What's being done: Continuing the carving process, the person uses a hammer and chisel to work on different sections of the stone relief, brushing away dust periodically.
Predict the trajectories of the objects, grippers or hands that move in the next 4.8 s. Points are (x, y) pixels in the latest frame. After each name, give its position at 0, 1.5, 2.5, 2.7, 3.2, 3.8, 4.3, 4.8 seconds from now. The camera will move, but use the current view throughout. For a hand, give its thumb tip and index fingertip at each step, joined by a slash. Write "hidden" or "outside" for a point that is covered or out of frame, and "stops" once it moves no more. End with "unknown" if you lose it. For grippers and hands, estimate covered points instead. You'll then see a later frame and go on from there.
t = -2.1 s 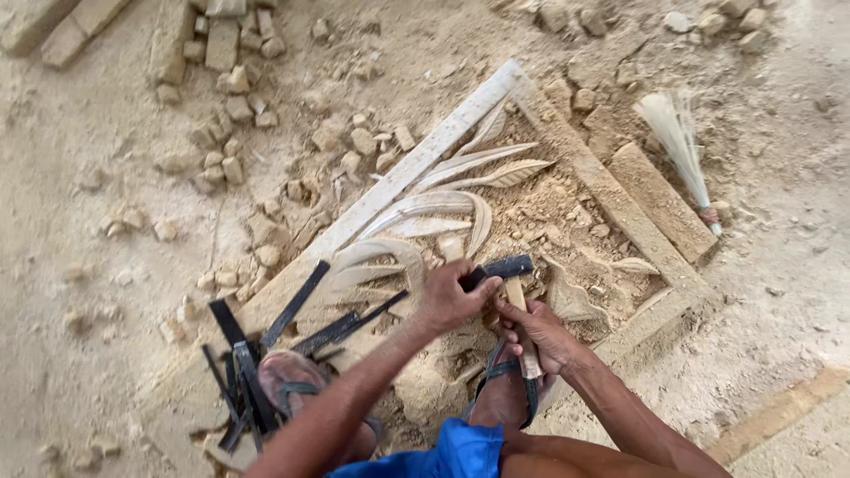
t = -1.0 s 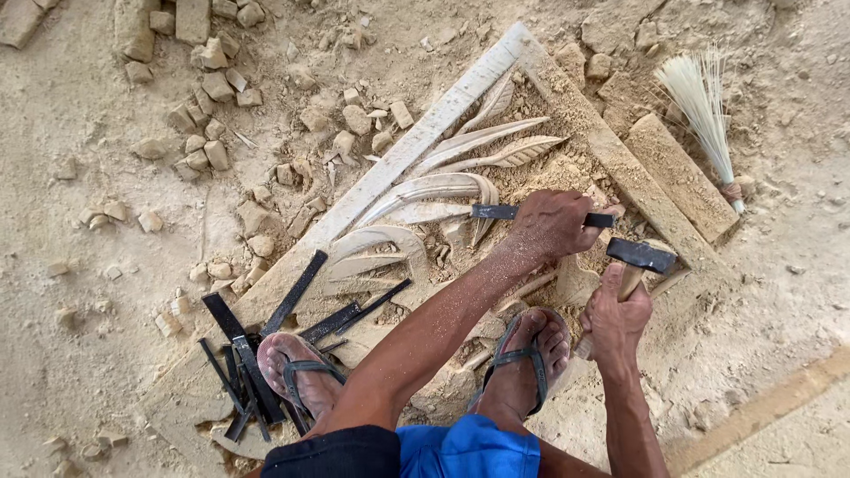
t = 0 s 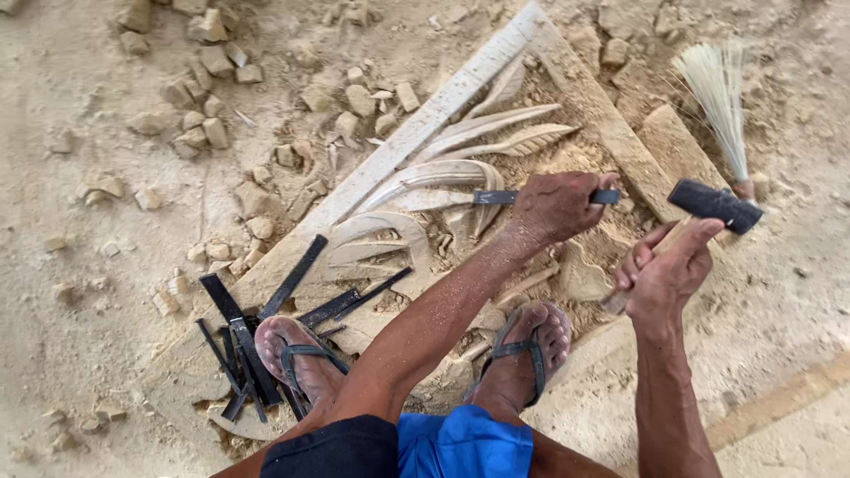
hammer with black head and wooden handle: (711, 212) (621, 179) (643, 190) (687, 202) (701, 184) (722, 194) (622, 197) (678, 221)
flat dark metal chisel: (513, 198) (484, 194) (494, 208) (515, 198) (499, 197) (487, 197) (475, 200) (511, 206)
left hand: (612, 184)/(589, 199) (577, 168)/(577, 171) (585, 187)/(580, 200) (612, 191)/(616, 178) (589, 177)/(576, 186) (569, 174)/(570, 175) (562, 184)/(552, 196) (606, 213)/(609, 207)
right hand: (717, 224)/(650, 241) (623, 186)/(586, 227) (629, 209)/(611, 220) (692, 212)/(639, 233) (703, 198)/(632, 221) (722, 209)/(651, 221) (621, 209)/(591, 241) (675, 232)/(629, 249)

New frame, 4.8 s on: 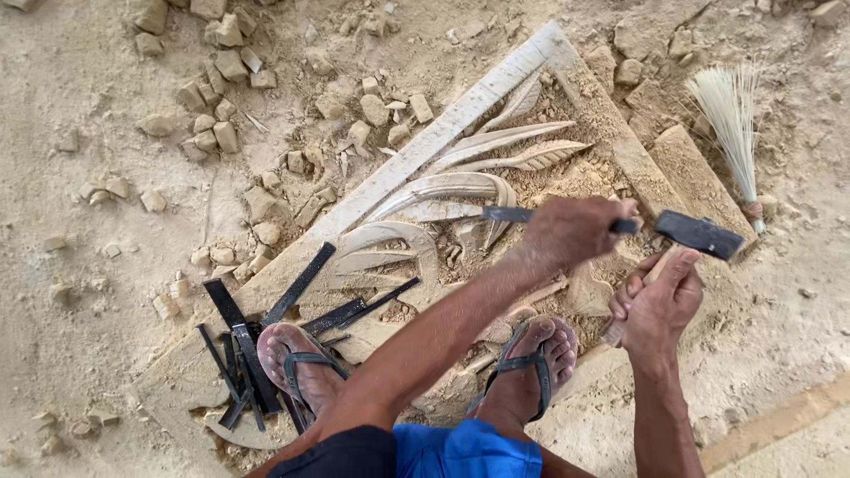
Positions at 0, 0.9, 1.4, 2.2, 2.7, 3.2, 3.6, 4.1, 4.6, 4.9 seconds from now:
hammer with black head and wooden handle: (695, 239) (614, 211) (695, 225) (707, 201) (652, 219) (642, 204) (696, 187) (714, 218) (637, 205) (721, 204)
flat dark metal chisel: (523, 215) (485, 203) (505, 202) (498, 198) (508, 227) (500, 203) (489, 201) (509, 204) (496, 211) (504, 202)
left hand: (619, 226)/(623, 220) (581, 198)/(566, 203) (594, 204)/(589, 209) (594, 198)/(586, 195) (605, 227)/(597, 235) (595, 194)/(586, 201) (579, 191)/(574, 191) (604, 202)/(588, 207) (589, 205)/(574, 216) (597, 193)/(589, 198)
right hand: (691, 250)/(643, 264) (614, 226)/(582, 253) (692, 229)/(646, 252) (707, 215)/(637, 234) (661, 227)/(618, 265) (648, 218)/(609, 247) (700, 207)/(643, 228) (722, 230)/(660, 252) (636, 219)/(612, 248) (703, 218)/(653, 239)

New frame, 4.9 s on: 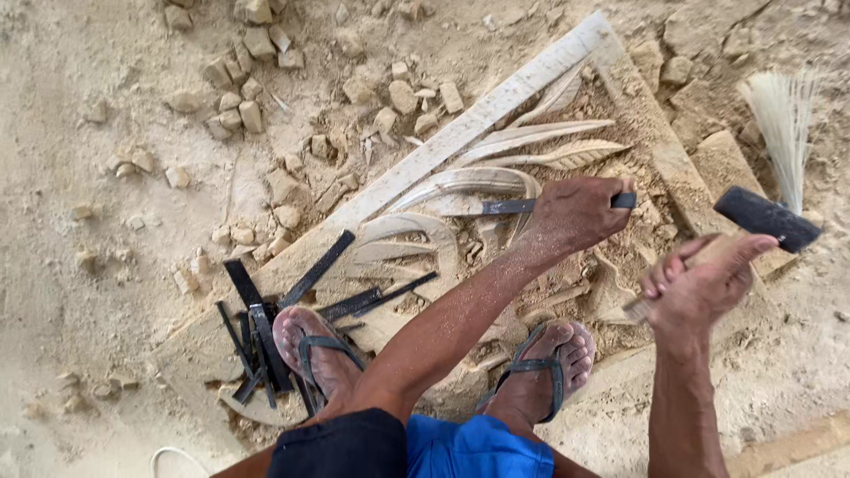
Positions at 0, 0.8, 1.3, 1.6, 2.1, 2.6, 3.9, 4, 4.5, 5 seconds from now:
hammer with black head and wooden handle: (764, 224) (664, 204) (695, 220) (665, 209) (772, 250) (668, 193) (728, 160) (697, 170) (687, 195) (688, 181)
flat dark metal chisel: (527, 206) (504, 204) (509, 209) (501, 205) (525, 205) (506, 196) (490, 197) (498, 192) (528, 221) (503, 202)
left hand: (626, 203)/(617, 208) (577, 205)/(567, 207) (599, 213)/(599, 199) (593, 202)/(581, 204) (622, 212)/(618, 213) (598, 177)/(591, 179) (580, 178)/(578, 174) (590, 180)/(589, 176) (626, 227)/(615, 228) (594, 181)/(590, 190)
right hand: (742, 239)/(685, 255) (671, 223)/(635, 251) (708, 244)/(648, 264) (686, 228)/(634, 253) (755, 263)/(692, 270) (679, 208)/(635, 236) (704, 179)/(648, 207) (692, 192)/(641, 210) (689, 212)/(640, 245) (676, 202)/(637, 231)

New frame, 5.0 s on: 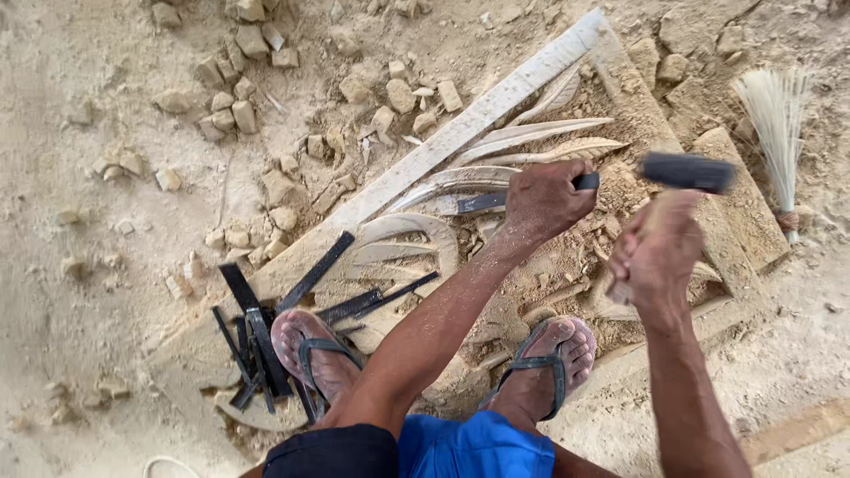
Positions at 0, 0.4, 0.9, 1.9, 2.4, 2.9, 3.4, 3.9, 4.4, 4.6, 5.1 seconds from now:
hammer with black head and wooden handle: (685, 178) (657, 186) (734, 165) (759, 204) (679, 162) (687, 182) (673, 224) (694, 219) (723, 190) (683, 165) (748, 174)
flat dark metal chisel: (499, 199) (500, 195) (486, 199) (513, 194) (496, 191) (499, 192) (519, 196) (507, 199) (505, 195) (497, 193) (494, 192)
left hand: (590, 178)/(587, 188) (591, 174)/(583, 185) (582, 180)/(579, 173) (609, 181)/(599, 187) (592, 170)/(585, 169) (589, 176)/(583, 176) (612, 184)/(606, 194) (603, 196)/(595, 192) (599, 182)/(594, 179) (589, 181)/(589, 172) (588, 173)/(580, 170)
right hand: (673, 199)/(634, 228) (637, 225)/(616, 235) (714, 192)/(652, 216) (725, 221)/(677, 239) (674, 187)/(638, 219) (689, 209)/(642, 225) (671, 236)/(624, 265) (695, 230)/(644, 256) (680, 208)/(636, 231) (673, 187)/(640, 218) (719, 194)/(661, 221)

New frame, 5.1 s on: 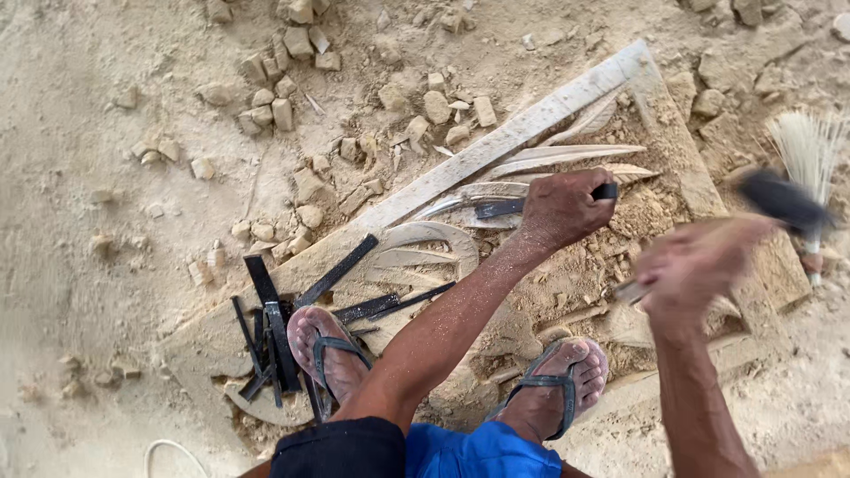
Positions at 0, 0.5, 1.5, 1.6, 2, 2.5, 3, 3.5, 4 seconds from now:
hammer with black head and wooden handle: (778, 207) (690, 180) (677, 203) (725, 198) (669, 185) (701, 187) (704, 172) (633, 191) (707, 202)
flat dark metal chisel: (517, 206) (514, 204) (527, 219) (540, 215) (513, 205) (508, 204) (493, 205) (499, 207) (524, 208)
left hand: (612, 194)/(605, 190) (610, 188)/(611, 184) (622, 201)/(614, 205) (639, 203)/(627, 212) (606, 192)/(596, 196) (599, 179)/(589, 186) (586, 184)/(573, 203) (599, 190)/(589, 189) (618, 184)/(602, 197)
right hand: (748, 225)/(686, 247) (714, 197)/(678, 228) (672, 216)/(642, 251) (724, 211)/(675, 244) (674, 202)/(642, 241) (705, 202)/(649, 230) (688, 193)/(644, 225) (630, 213)/(612, 245) (713, 214)/(665, 240)

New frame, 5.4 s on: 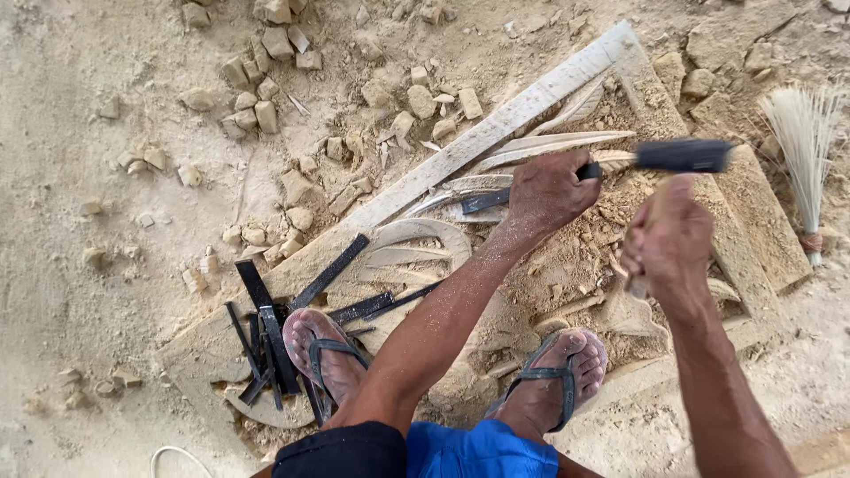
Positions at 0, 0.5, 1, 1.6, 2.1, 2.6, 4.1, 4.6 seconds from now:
hammer with black head and wooden handle: (681, 162) (627, 170) (722, 155) (727, 152) (625, 175) (732, 198) (729, 197) (718, 185)
flat dark metal chisel: (503, 197) (491, 197) (486, 198) (488, 199) (490, 203) (520, 204) (528, 205) (501, 203)
left hand: (591, 175)/(584, 177) (584, 167)/(582, 172) (574, 168)/(566, 176) (570, 164)/(562, 171) (585, 178)/(574, 188) (612, 189)/(603, 195) (623, 195)/(614, 201) (594, 189)/(581, 187)
right hand: (671, 182)/(636, 223) (625, 187)/(604, 228) (669, 175)/(629, 206) (683, 172)/(633, 207) (622, 195)/(605, 236) (717, 218)/(667, 249) (713, 215)/(664, 244) (683, 199)/(630, 229)

